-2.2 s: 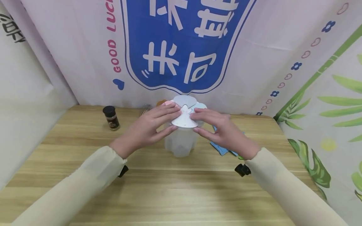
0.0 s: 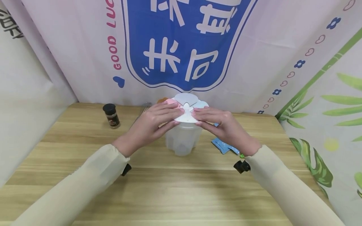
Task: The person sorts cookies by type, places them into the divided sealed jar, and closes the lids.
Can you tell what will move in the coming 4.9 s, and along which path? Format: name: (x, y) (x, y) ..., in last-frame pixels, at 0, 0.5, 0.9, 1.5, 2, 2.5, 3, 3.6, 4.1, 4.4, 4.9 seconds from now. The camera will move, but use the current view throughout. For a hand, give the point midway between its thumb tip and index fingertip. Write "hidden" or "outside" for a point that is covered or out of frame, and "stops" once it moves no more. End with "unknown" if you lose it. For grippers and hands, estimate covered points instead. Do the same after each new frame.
left hand: (176, 119) (177, 112) (176, 110) (176, 108) (178, 109) stops
right hand: (191, 122) (190, 114) (192, 109) (192, 104) (193, 103) (193, 102) (194, 102) (210, 103) (210, 135) (211, 142) (210, 141)

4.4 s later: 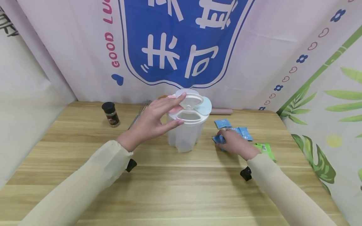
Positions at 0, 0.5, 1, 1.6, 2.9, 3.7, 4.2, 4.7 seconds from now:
small blue cookie packet: (219, 141) (218, 139) (222, 135) (228, 135) (226, 132) (223, 114) (210, 107) (195, 108)
right hand: (211, 139) (211, 139) (214, 136) (222, 132) (224, 128) (221, 111) (211, 105) (195, 106)

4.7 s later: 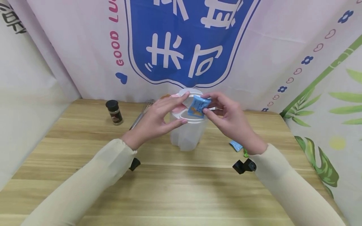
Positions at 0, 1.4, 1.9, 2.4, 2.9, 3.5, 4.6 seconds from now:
small blue cookie packet: (199, 107) (187, 144) stops
small blue cookie packet: (236, 146) (236, 146) (236, 146) (236, 146) (237, 144) (237, 143) (243, 135)
right hand: (198, 105) (194, 111) (206, 110) (221, 124) (229, 144) (229, 144) (239, 132)

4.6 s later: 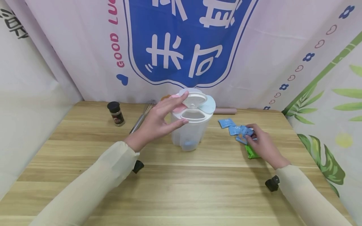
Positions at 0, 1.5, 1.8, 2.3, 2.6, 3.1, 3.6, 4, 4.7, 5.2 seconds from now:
small blue cookie packet: (244, 134) (231, 112) (221, 104) (200, 104) (197, 109) (189, 139) (189, 139) (189, 139) hidden hidden
right hand: (241, 131) (230, 107) (220, 100) (199, 101) (194, 107) (194, 110) (206, 109) (228, 117) (231, 131) (229, 131)

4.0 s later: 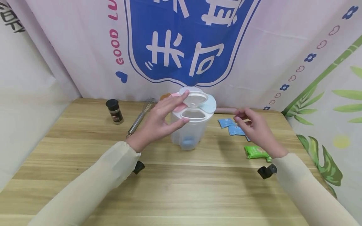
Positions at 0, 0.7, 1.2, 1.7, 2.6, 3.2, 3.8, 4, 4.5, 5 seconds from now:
small blue cookie packet: (236, 131) (235, 130) (235, 130) (235, 132) (238, 134) (245, 131) (244, 131) (240, 128) (233, 115) (228, 106)
right hand: (229, 117) (231, 131) (229, 131) (229, 133) (230, 135) (235, 132) (237, 127) (236, 123) (231, 111) (226, 103)

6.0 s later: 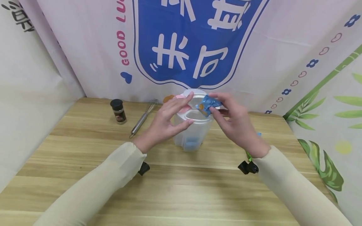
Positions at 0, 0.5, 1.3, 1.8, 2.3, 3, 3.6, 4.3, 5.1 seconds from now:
small blue cookie packet: (208, 105) (203, 113) (202, 112) (194, 136) stops
right hand: (205, 104) (197, 112) (198, 112) (197, 113) (200, 114) (232, 111) (248, 131) (250, 134) (255, 132)

